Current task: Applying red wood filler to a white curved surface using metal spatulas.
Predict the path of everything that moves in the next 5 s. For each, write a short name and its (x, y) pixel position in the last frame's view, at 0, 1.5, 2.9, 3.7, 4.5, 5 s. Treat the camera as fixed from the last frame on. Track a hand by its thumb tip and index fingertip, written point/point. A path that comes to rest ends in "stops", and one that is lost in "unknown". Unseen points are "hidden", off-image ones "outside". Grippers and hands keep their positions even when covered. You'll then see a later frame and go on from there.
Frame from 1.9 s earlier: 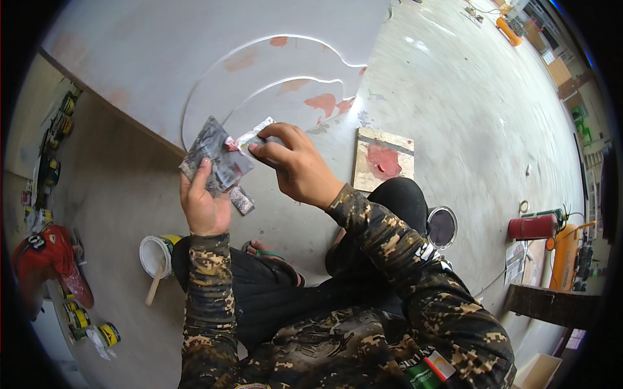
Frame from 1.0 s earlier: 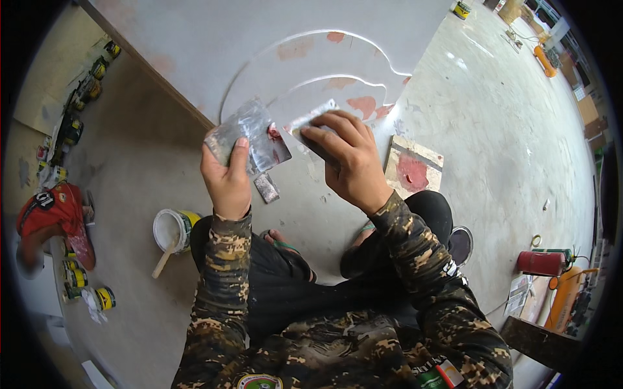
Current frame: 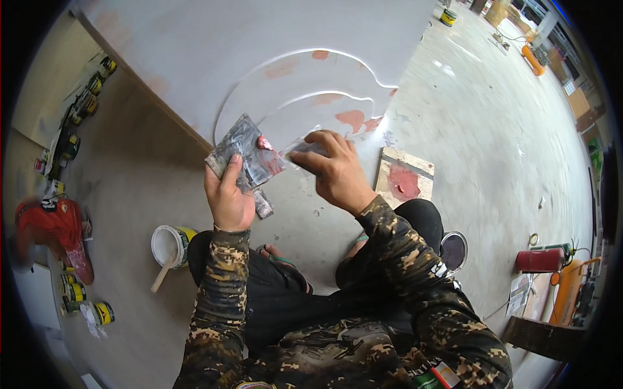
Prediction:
wide silver metal spatula: (245, 154) (268, 162) (246, 162) (274, 140) (273, 145) (272, 149)
small dark metal spatula: (307, 148) (295, 161) (286, 187) (353, 135) (304, 148) (322, 144)
left hand: (238, 155)/(235, 141) (262, 159)/(261, 141) (249, 164)/(236, 148) (268, 141)/(261, 131) (268, 148)/(255, 139) (266, 148)/(259, 139)
right hand: (319, 164)/(296, 151) (315, 177)/(290, 161) (312, 192)/(287, 184) (365, 154)/(349, 130) (317, 151)/(302, 142) (340, 134)/(320, 123)

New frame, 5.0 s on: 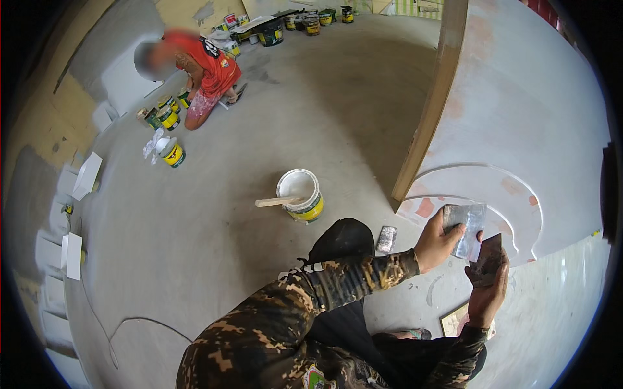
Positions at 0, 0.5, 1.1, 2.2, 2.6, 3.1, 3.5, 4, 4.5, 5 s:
wide silver metal spatula: (464, 230) (454, 229) (456, 222) (451, 227) (454, 230) (453, 227) (456, 228) (456, 223) (459, 220) (451, 227)
small dark metal spatula: (488, 259) (470, 250) (491, 266) (485, 254) (464, 258) (475, 251) (483, 249) (486, 252) (440, 267) (471, 250)
left hand: (463, 227)/(462, 214) (456, 225)/(455, 210) (457, 216)/(459, 207) (450, 226)/(454, 214) (454, 229)/(457, 213) (451, 224)/(456, 212) (453, 226)/(456, 210) (455, 222)/(457, 206) (454, 221)/(455, 204) (448, 225)/(448, 213)
right hand: (504, 266)/(498, 244) (476, 264)/(474, 250) (485, 272)/(491, 254) (475, 276)/(479, 256) (460, 282)/(454, 265) (470, 273)/(474, 251) (473, 276)/(476, 251) (480, 276)/(483, 254) (442, 279)/(436, 263) (475, 263)/(476, 249)

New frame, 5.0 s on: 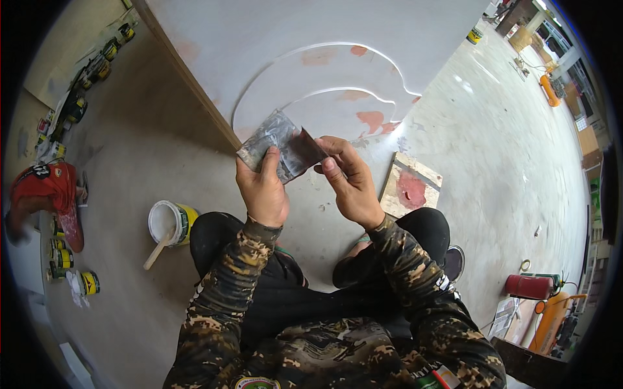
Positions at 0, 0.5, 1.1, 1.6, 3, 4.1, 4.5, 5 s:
wide silver metal spatula: (276, 147) (279, 147) (253, 137) (269, 141) (260, 136) (240, 130) (238, 128) (245, 129)
small dark metal spatula: (311, 150) (337, 135) (323, 146) (319, 161) (321, 164) (345, 92) (337, 73) (336, 72)
left hand: (271, 148)/(263, 137) (277, 148)/(269, 131) (248, 138)/(242, 128) (261, 142)/(255, 130) (257, 139)/(250, 126) (228, 132)/(220, 123) (231, 131)/(223, 121) (237, 131)/(231, 122)
right hand: (328, 158)/(318, 143) (336, 164)/(329, 142) (338, 153)/(325, 142) (320, 173)/(315, 159) (327, 172)/(321, 158) (330, 114)/(325, 93) (325, 92)/(321, 71) (326, 93)/(319, 70)

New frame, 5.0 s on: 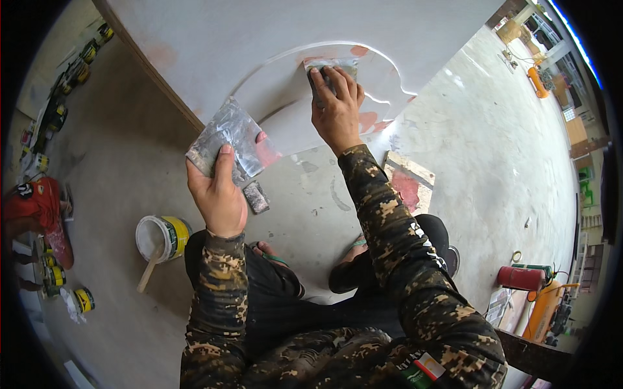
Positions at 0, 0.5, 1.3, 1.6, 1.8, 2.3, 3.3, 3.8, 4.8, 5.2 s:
wide silver metal spatula: (233, 144) (234, 144) (234, 144) (237, 143) (242, 148) (241, 144) (189, 138) (193, 139) (205, 135) (224, 144)
small dark metal spatula: (331, 73) (334, 72) (330, 74) (327, 76) (294, 109) (302, 158) (301, 88) (299, 86) (297, 98) (261, 144)
left hand: (225, 147)/(216, 136) (226, 149)/(217, 136) (225, 148)/(217, 135) (228, 146)/(221, 131) (235, 146)/(234, 132) (229, 146)/(225, 128) (179, 143)/(170, 138) (184, 143)/(176, 138) (196, 139)/(188, 131) (217, 141)/(215, 127)
right hand: (319, 96)/(313, 71) (323, 94)/(315, 70) (320, 96)/(313, 70) (319, 98)/(311, 75) (303, 127)/(295, 103) (306, 166)/(294, 148) (300, 116)/(281, 94) (295, 110)/(280, 86) (291, 114)/(281, 98) (278, 159)/(255, 135)

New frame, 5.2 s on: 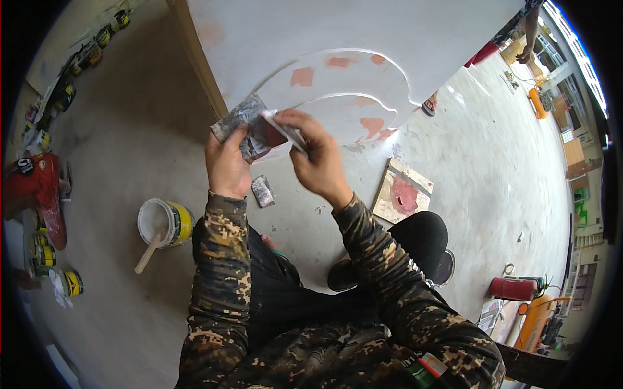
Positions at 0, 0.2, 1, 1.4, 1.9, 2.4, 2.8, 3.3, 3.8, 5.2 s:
wide silver metal spatula: (246, 128) (247, 128) (203, 119) (212, 118) (203, 119) (205, 121) (225, 129) (224, 121) (220, 121) (242, 131)
small dark metal spatula: (284, 130) (284, 133) (286, 140) (293, 119) (292, 116) (291, 95) (283, 125) (275, 142) (302, 115) (284, 128)
left hand: (241, 124)/(239, 111) (244, 126)/(243, 111) (198, 120)/(186, 114) (203, 119)/(191, 113) (195, 122)/(186, 118) (197, 122)/(189, 119) (220, 125)/(214, 116) (217, 124)/(210, 112) (214, 122)/(206, 111) (240, 130)/(230, 118)
right hand: (298, 146)/(281, 120) (299, 156)/(280, 132) (293, 148)/(283, 135) (297, 120)/(295, 108) (297, 113)/(294, 105) (305, 90)/(300, 86) (286, 140)/(289, 114) (283, 149)/(274, 132) (309, 111)/(306, 105) (292, 135)/(284, 118)

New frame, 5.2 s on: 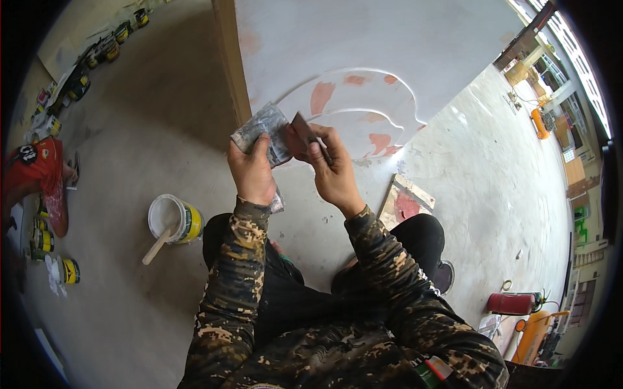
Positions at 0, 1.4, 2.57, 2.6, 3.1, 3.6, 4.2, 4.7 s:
wide silver metal spatula: (265, 136) (202, 122) (209, 124) (209, 124) (209, 122) (206, 125) (203, 127) (209, 122)
small dark metal spatula: (306, 135) (279, 168) (278, 150) (278, 150) (280, 140) (271, 126) (273, 151) (283, 141)
left hand: (263, 135)/(255, 123) (195, 123)/(184, 123) unknown
right hand: (313, 142)/(306, 127) (280, 168)/(275, 158) (278, 151)/(283, 142) (278, 151)/(283, 142) (277, 140)/(284, 135) (277, 120)/(279, 116) (276, 147)/(278, 141) (282, 143)/(288, 137)

